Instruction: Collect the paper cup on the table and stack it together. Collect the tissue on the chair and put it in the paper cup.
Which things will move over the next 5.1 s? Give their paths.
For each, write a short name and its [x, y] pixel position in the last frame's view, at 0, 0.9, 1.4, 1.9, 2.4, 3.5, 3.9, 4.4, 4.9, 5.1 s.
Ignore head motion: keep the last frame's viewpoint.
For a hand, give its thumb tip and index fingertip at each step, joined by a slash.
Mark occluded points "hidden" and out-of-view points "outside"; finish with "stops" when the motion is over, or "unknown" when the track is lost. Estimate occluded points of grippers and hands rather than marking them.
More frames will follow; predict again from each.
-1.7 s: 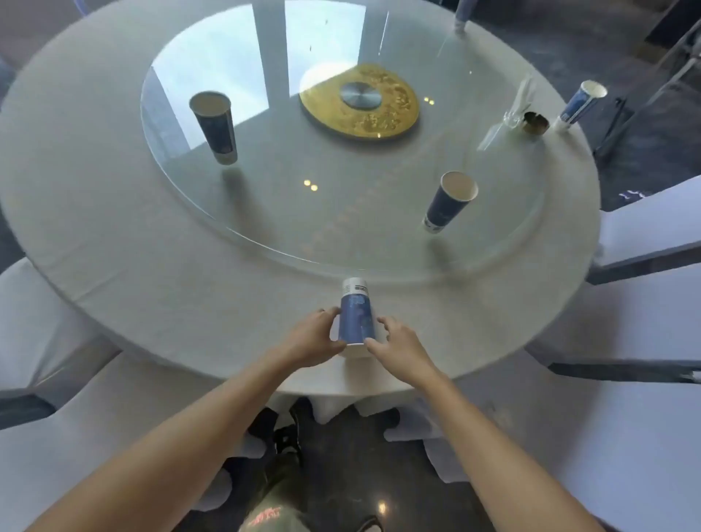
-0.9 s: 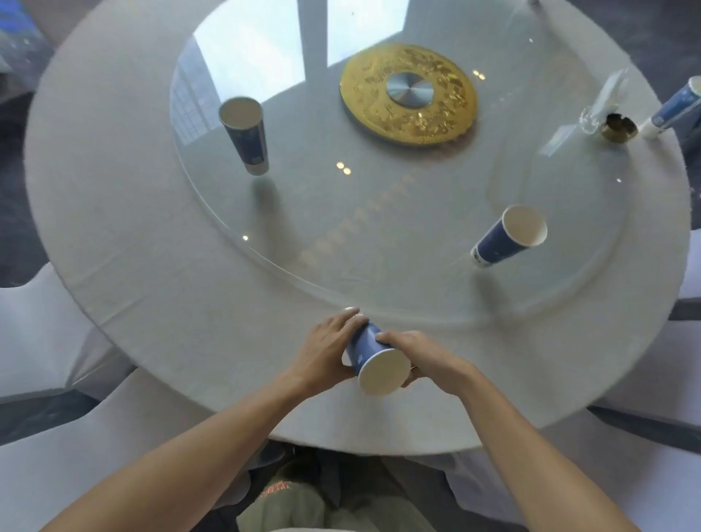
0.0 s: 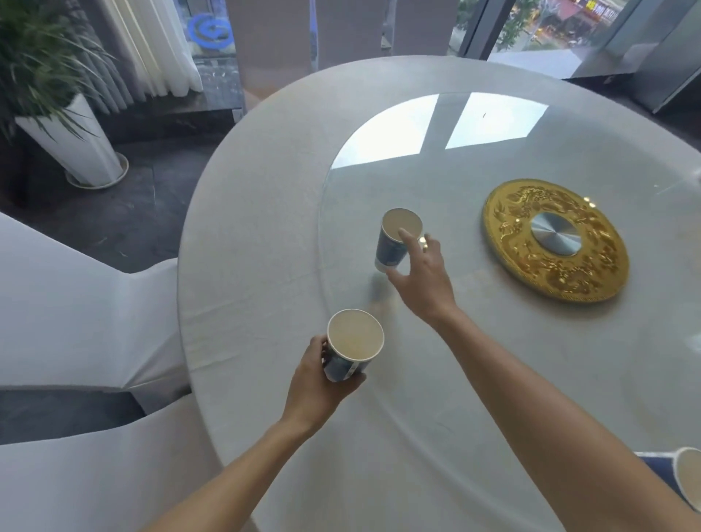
blue paper cup: [349, 349] [393, 348] [466, 423] [541, 518] outside outside outside outside outside outside
blue paper cup: [395, 238] [455, 304] [500, 405] [565, 499] [595, 520] hidden hidden hidden hidden hidden
blue paper cup: [670, 474] [670, 474] [670, 474] [670, 474] [670, 474] outside outside outside outside outside
left hand: [363, 375]/[337, 346] [401, 377]/[382, 341] [476, 465]/[472, 408] outside/[551, 491] outside/[604, 519] outside outside outside outside outside
right hand: [392, 268]/[399, 234] [504, 311]/[503, 312] [524, 432]/[520, 440] [589, 525]/[598, 495] [669, 503]/[690, 495] outside outside outside outside outside

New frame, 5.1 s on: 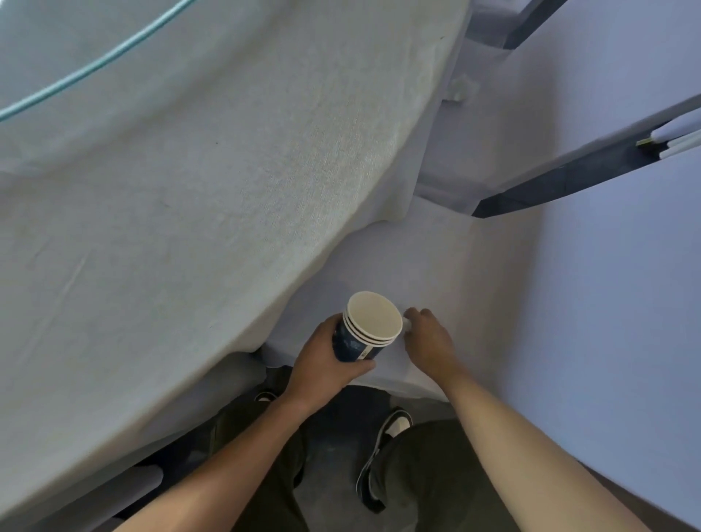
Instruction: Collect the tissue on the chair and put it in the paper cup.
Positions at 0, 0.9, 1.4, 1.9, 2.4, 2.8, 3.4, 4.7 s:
blue paper cup: [352, 344] outside hidden outside outside outside outside [537, 54]
blue paper cup: [372, 318] outside hidden outside outside outside outside [510, 43]
crumpled white tissue: [462, 89] [462, 89] [462, 89] [462, 89] [462, 89] [462, 89] [462, 89] outside
left hand: [371, 363]/[352, 319] outside unknown

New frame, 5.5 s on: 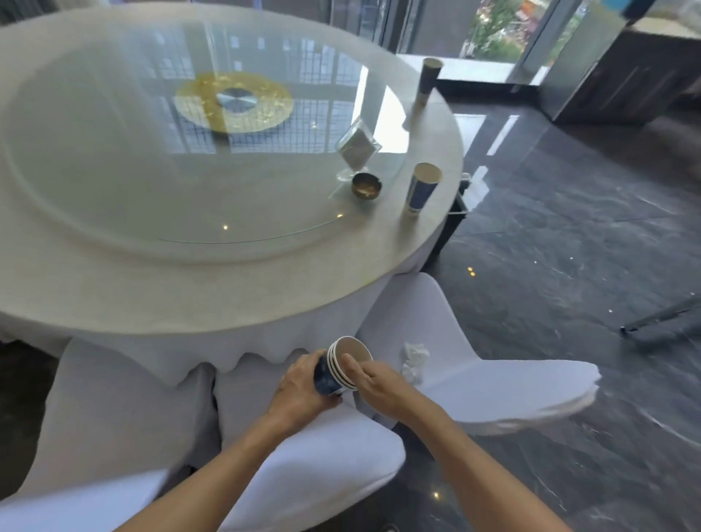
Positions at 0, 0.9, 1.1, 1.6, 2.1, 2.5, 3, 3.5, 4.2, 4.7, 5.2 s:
blue paper cup: [326, 376] [433, 343] [431, 325] [403, 338] [395, 343] [396, 350] [427, 320] [493, 309] [569, 318] [542, 260] [538, 206]
blue paper cup: [350, 361] [440, 318] [442, 305] [409, 322] [399, 328] [400, 336] [435, 306] [502, 294] [576, 298] [544, 238] [531, 187]
crumpled white tissue: [414, 362] [414, 362] [414, 362] [414, 362] [414, 362] [413, 362] [446, 280] [518, 288] hidden hidden [539, 188]
left hand: [349, 400]/[338, 357] [457, 352]/[428, 328] [454, 337]/[429, 314] [419, 345]/[399, 325] [410, 345]/[389, 331] [410, 352]/[392, 338] [444, 326]/[423, 308] [514, 323]/[491, 293] [594, 323]/[561, 299] [562, 262]/[538, 247] [552, 202]/[530, 198]
right hand: [347, 358]/[355, 396] [474, 331]/[464, 319] [472, 315]/[462, 308] [434, 331]/[432, 311] [413, 365]/[411, 343] [422, 358]/[415, 357] [453, 274]/[446, 279] [511, 294]/[508, 302] [612, 298]/[633, 310] [591, 232]/[621, 248] [569, 188]/[552, 184]

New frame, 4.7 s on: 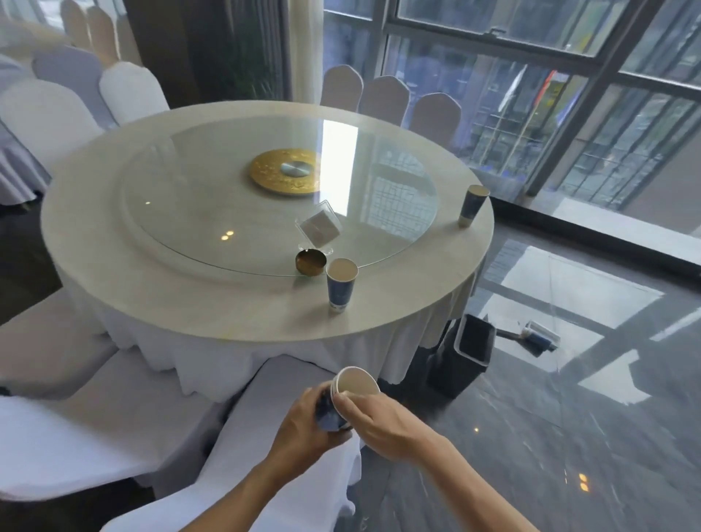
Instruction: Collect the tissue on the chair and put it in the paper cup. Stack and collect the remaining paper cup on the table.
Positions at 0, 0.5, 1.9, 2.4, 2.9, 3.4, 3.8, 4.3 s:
blue paper cup: [328, 411] [373, 347] [303, 251] [347, 205] [440, 214] hidden hidden hidden
blue paper cup: [354, 389] [381, 322] [289, 226] [330, 175] [433, 192] [500, 216] [501, 210] [474, 184]
blue paper cup: [341, 284] [341, 284] [338, 283] [370, 272] [436, 257] [497, 251] [497, 243] [473, 215]
crumpled white tissue: hidden [384, 327] [290, 229] [331, 177] [433, 192] [502, 216] [504, 210] [476, 182]
left hand: [352, 434]/[340, 394] [401, 356]/[375, 334] [314, 245]/[286, 244] [354, 197]/[329, 196] [454, 212]/[427, 204] [516, 229]/[490, 214] [517, 221]/[493, 214] [487, 187]/[466, 190]
right hand: [336, 395]/[331, 435] [399, 341]/[386, 327] [338, 287]/[341, 263] [362, 258]/[370, 235] [438, 236]/[447, 216] [498, 234]/[505, 214] [502, 227]/[505, 209] [488, 195]/[497, 184]

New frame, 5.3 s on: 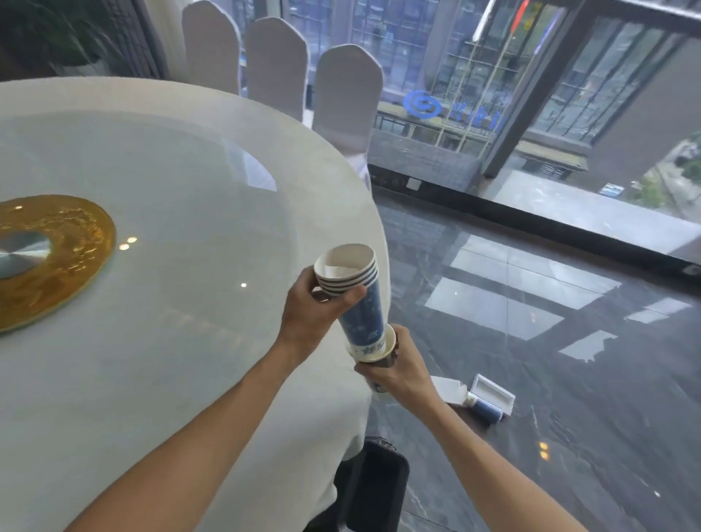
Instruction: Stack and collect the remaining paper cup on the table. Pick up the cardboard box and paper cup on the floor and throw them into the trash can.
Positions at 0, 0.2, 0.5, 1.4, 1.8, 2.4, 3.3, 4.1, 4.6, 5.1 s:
blue paper cup: [345, 264] [399, 296] [457, 353] [484, 437] [453, 462] [403, 515] [369, 517] hidden hidden hidden
blue paper cup: [361, 316] [404, 341] hidden hidden hidden hidden hidden hidden hidden hidden
blue paper cup: [376, 358] [398, 372] [438, 403] [464, 475] hidden hidden hidden hidden hidden hidden
crumpled white tissue: [342, 271] [396, 303] [455, 358] [482, 442] [452, 466] [402, 517] [369, 519] hidden hidden hidden
left hand: [366, 295]/[343, 275] [417, 333]/[392, 303] [466, 393]/[448, 342] [468, 429]/[469, 421] [438, 473]/[436, 460] [391, 521]/[387, 511] [362, 520]/[359, 525] [446, 505]/[434, 490] [559, 420]/[527, 393] [566, 356]/[546, 325]
right hand: [363, 372]/[383, 337] [386, 375]/[410, 345] [431, 384]/[460, 361] [460, 472]/[487, 438] [468, 495]/[458, 472] [415, 516]/[410, 511] [387, 518]/[383, 509] [497, 530]/[486, 518] [593, 446]/[584, 431] [598, 363]/[602, 339]

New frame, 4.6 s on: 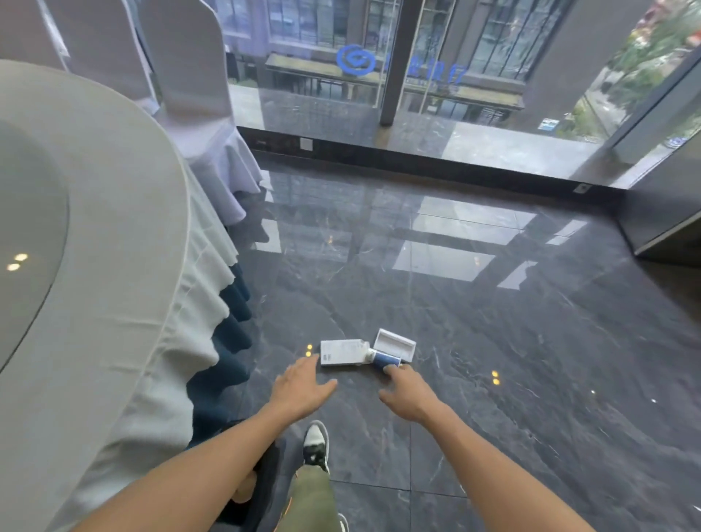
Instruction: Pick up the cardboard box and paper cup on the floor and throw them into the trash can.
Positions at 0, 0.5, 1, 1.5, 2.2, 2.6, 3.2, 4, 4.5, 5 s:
white cardboard box: [343, 352] [343, 352] [343, 352] [343, 352] [340, 340] [374, 334] [392, 342] [388, 351] [393, 340] [383, 324]
white cardboard tray: [395, 344] [395, 344] [395, 344] [395, 344] [395, 344] [395, 344] [395, 344] [385, 346] [377, 347] [370, 346]
blue paper cup: [383, 360] [383, 360] [383, 360] [383, 360] [403, 336] [414, 346] [421, 355] [414, 358] [412, 344] [407, 315]
left hand: [340, 372]/[322, 349] [378, 300]/[365, 272] [379, 314]/[368, 285] [365, 355]/[359, 330] [358, 344]/[350, 319] [380, 346]/[385, 320] [404, 348]/[403, 333] [400, 344]/[384, 344] [397, 336]/[391, 337] [385, 317]/[374, 320]
right hand: [384, 390]/[388, 374] [412, 301]/[421, 275] [404, 316]/[416, 292] [381, 365]/[385, 350] [399, 334]/[406, 340] [411, 343]/[418, 348] [424, 350]/[418, 353] [420, 351]/[410, 354] [419, 339]/[409, 341] [409, 306]/[404, 316]

